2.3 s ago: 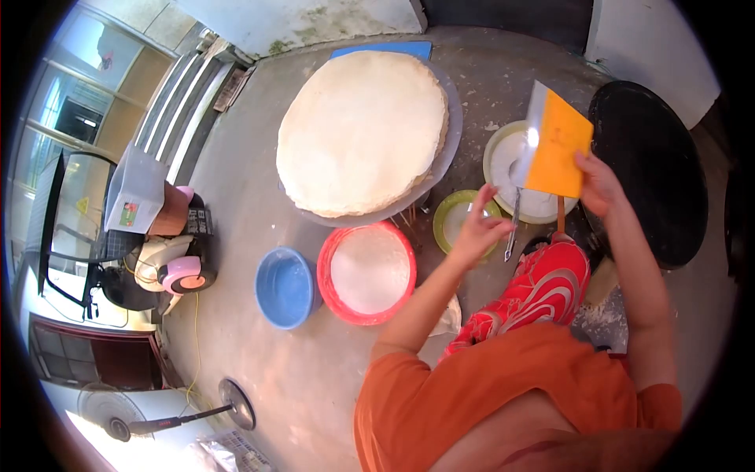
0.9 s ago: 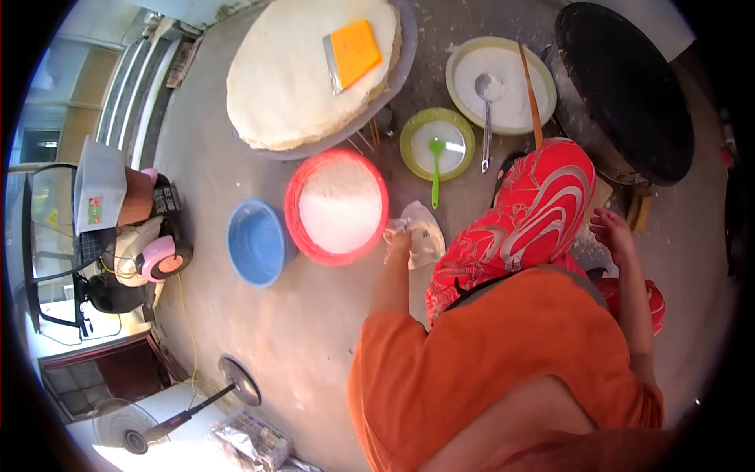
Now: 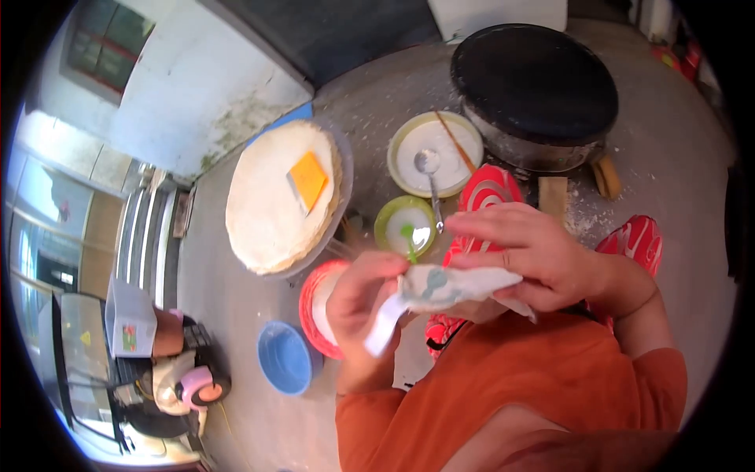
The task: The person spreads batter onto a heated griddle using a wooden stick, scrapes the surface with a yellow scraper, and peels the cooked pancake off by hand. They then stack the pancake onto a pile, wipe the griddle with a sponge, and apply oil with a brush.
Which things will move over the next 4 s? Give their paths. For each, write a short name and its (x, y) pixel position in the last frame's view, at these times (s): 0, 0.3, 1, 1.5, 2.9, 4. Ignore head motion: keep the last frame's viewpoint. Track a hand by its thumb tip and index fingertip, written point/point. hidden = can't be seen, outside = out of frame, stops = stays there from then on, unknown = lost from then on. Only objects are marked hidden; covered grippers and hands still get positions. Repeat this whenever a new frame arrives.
white patterned cloth: (448, 288) (550, 413) (501, 390) (521, 409) (625, 395) (496, 340)
left hand: (399, 286)/(394, 267) (478, 395)/(509, 343) (532, 378)/(565, 331) (580, 341)/(608, 339) (601, 326)/(624, 280) (546, 366)/(611, 316)
right hand: (493, 282)/(467, 257) (640, 366)/(589, 418) (661, 367)/(621, 400) (682, 375)/(650, 396) (686, 366)/(657, 373) (669, 377)/(636, 411)

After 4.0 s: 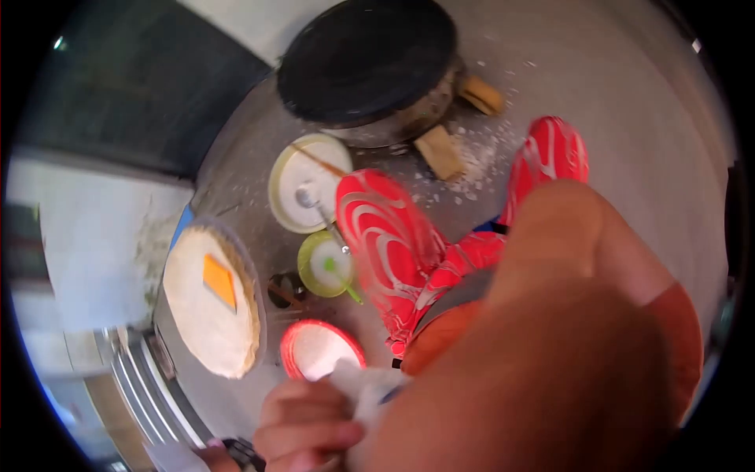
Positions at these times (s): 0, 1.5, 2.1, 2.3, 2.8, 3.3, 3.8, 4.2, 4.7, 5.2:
white patterned cloth: (372, 395) (374, 330) hidden hidden hidden hidden hidden hidden hidden hidden
tan rectangular sponge pad: (440, 152) (440, 152) (434, 148) (434, 146) (398, 46) (375, 69) (274, 75) (309, 21) outside (290, 118)
left hand: (376, 445)/(370, 430) (362, 333)/(353, 329) (321, 257)/(302, 245) (314, 229)/(292, 218) (325, 198)/(302, 187) (319, 151)/(304, 151) (320, 165)/(313, 163) (314, 157)/(305, 153) (315, 168)/(304, 163) (330, 173)/(313, 172)
right hand: outside (384, 159)/(376, 162) (434, 163)/(449, 141) (436, 160)/(445, 141) (409, 52)/(390, 35) (386, 60)/(371, 57) (288, 65)/(286, 64) (314, 22)/(317, 20) outside (299, 103)/(292, 110)

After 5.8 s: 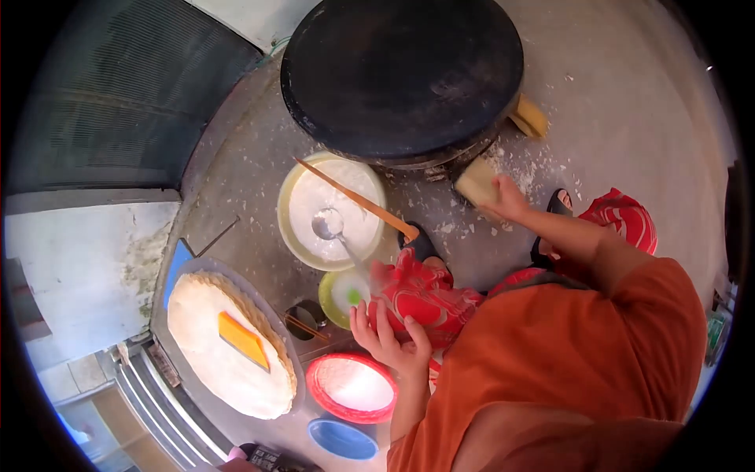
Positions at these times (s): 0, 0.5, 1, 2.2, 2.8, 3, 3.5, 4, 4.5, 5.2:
long wooden spreading stick: (356, 198) (358, 197) (328, 177) (357, 278) (365, 253) (367, 231) (416, 187) (419, 194) (419, 187) (419, 174)
green silicone brush: (354, 296) (354, 296) (354, 296) (349, 323) (336, 332) (379, 335) stops
left hand: (405, 318)/(384, 302) (407, 321)/(384, 302) (388, 334)/(362, 320) (380, 327)/(385, 326) (376, 308)/(368, 308) (359, 281)/(376, 275) (364, 276)/(364, 277) (349, 280)/(350, 283) (345, 276)/(348, 280) (349, 272)/(348, 275)
right hand: (485, 207)/(490, 182) (415, 237)/(416, 217) (405, 228)/(400, 218) (374, 266)/(363, 266) (405, 233)/(389, 234) (436, 229)/(413, 226) (517, 209)/(496, 196) (525, 208)/(503, 192) (527, 207)/(506, 191) (530, 197)/(509, 179)

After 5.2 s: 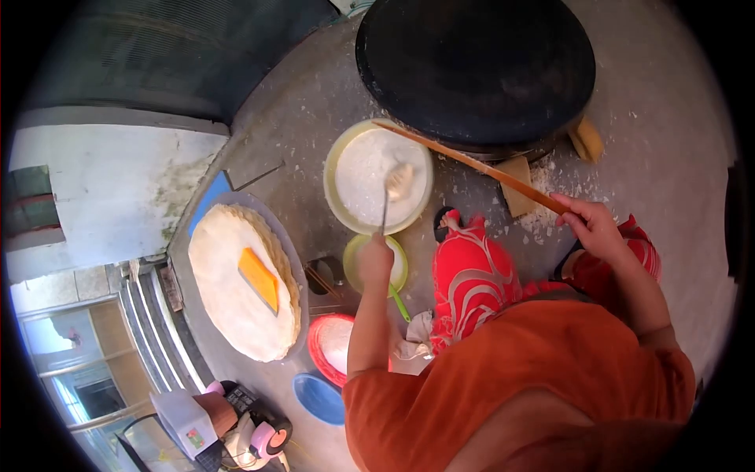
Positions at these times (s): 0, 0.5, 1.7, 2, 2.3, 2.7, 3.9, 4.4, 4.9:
long wooden spreading stick: (474, 163) (474, 168) (479, 148) (502, 110) (462, 71) (441, 70) (411, 72) (422, 34) (409, 49)
metal ladle: (387, 203) (384, 210) (293, 179) (333, 111) (367, 79) (381, 90) (338, 98) (385, 194) (386, 195)
left hand: (382, 239)/(380, 241) (391, 248)/(390, 251) (307, 257)/(323, 238) (348, 162)/(359, 154) (387, 111)/(392, 108) (407, 119)/(404, 113) (348, 145)/(362, 122) (391, 223)/(400, 209) (392, 223)/(400, 209)
right hand: (570, 214)/(556, 191) (568, 220)/(553, 198) (568, 227)/(558, 204) (582, 176)/(571, 145) (545, 121)/(526, 94) (512, 104)/(492, 84) (485, 101)/(465, 81) (476, 66)/(463, 48) (465, 73)/(446, 56)

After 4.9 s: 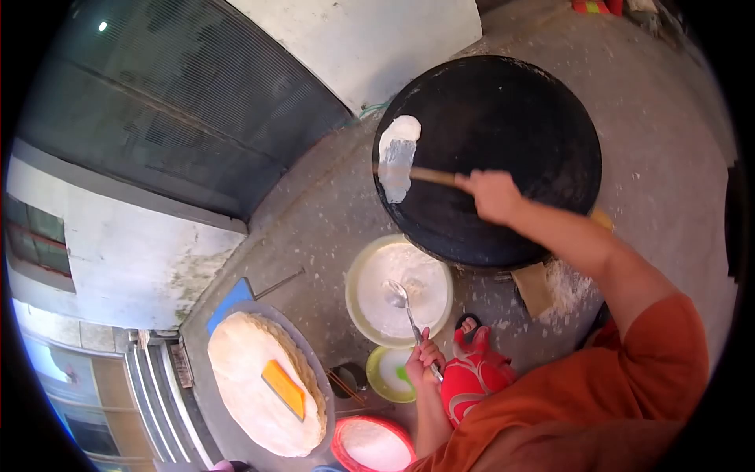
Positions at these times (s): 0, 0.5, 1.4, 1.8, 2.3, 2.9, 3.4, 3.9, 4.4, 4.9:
long wooden spreading stick: (427, 175) (449, 132) (455, 101) (483, 100) (460, 137) (512, 102) (492, 95) (558, 104) (546, 103) (533, 111)
metal ladle: (410, 319) (411, 319) (412, 315) (412, 314) (408, 313) (407, 317) (409, 314) (393, 329) (395, 331) (409, 327)
left hand: (417, 343)/(424, 330) (417, 342)/(425, 330) (418, 342)/(426, 330) (418, 340)/(426, 329) (415, 341)/(424, 328) (414, 341)/(423, 330) (416, 342)/(424, 330) (401, 350)/(409, 338) (401, 363)/(415, 346) (417, 359)/(429, 343)
right hand: (482, 196)/(463, 179) (489, 164)/(478, 146) (500, 131)/(487, 114) (520, 136)/(509, 114) (503, 182)/(493, 157) (536, 157)/(537, 129) (522, 144)/(521, 122) (586, 140)/(578, 124) (568, 122)/(559, 113) (566, 137)/(558, 128)

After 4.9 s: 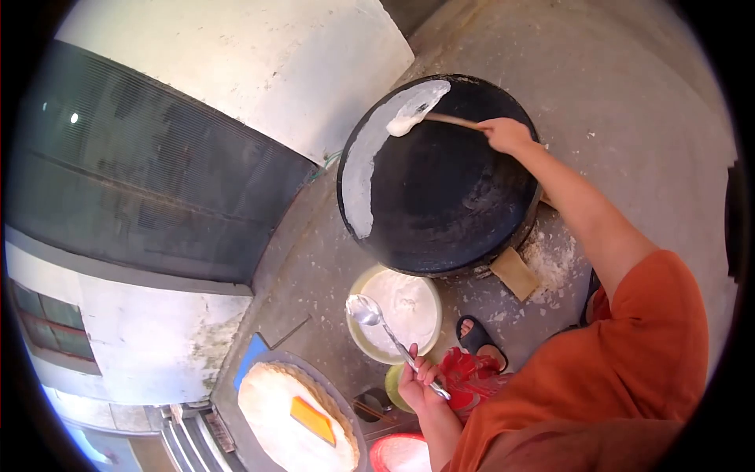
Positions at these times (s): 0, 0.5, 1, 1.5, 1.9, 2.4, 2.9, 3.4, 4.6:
long wooden spreading stick: (454, 120) (434, 138) (418, 158) (421, 175) (419, 202) (436, 195) (466, 257) (387, 264) (430, 259)
metal ladle: (390, 336) (389, 335) (391, 333) (388, 335) (384, 338) (382, 346) (382, 354) (381, 357) (380, 369)
left hand: (405, 362)/(412, 346) (407, 362)/(414, 345) (407, 361)/(415, 344) (405, 362)/(413, 345) (403, 367)/(411, 350) (400, 370)/(407, 354) (398, 379)/(407, 364) (400, 381)/(409, 367) (397, 391)/(403, 377)
right hand: (490, 132)/(482, 126) (460, 146)/(454, 143) (449, 161)/(443, 157) (458, 177)/(449, 175) (459, 198)/(451, 196) (481, 201)/(473, 196) (521, 287)/(512, 271) (410, 293)/(400, 271) (460, 310)/(456, 283)

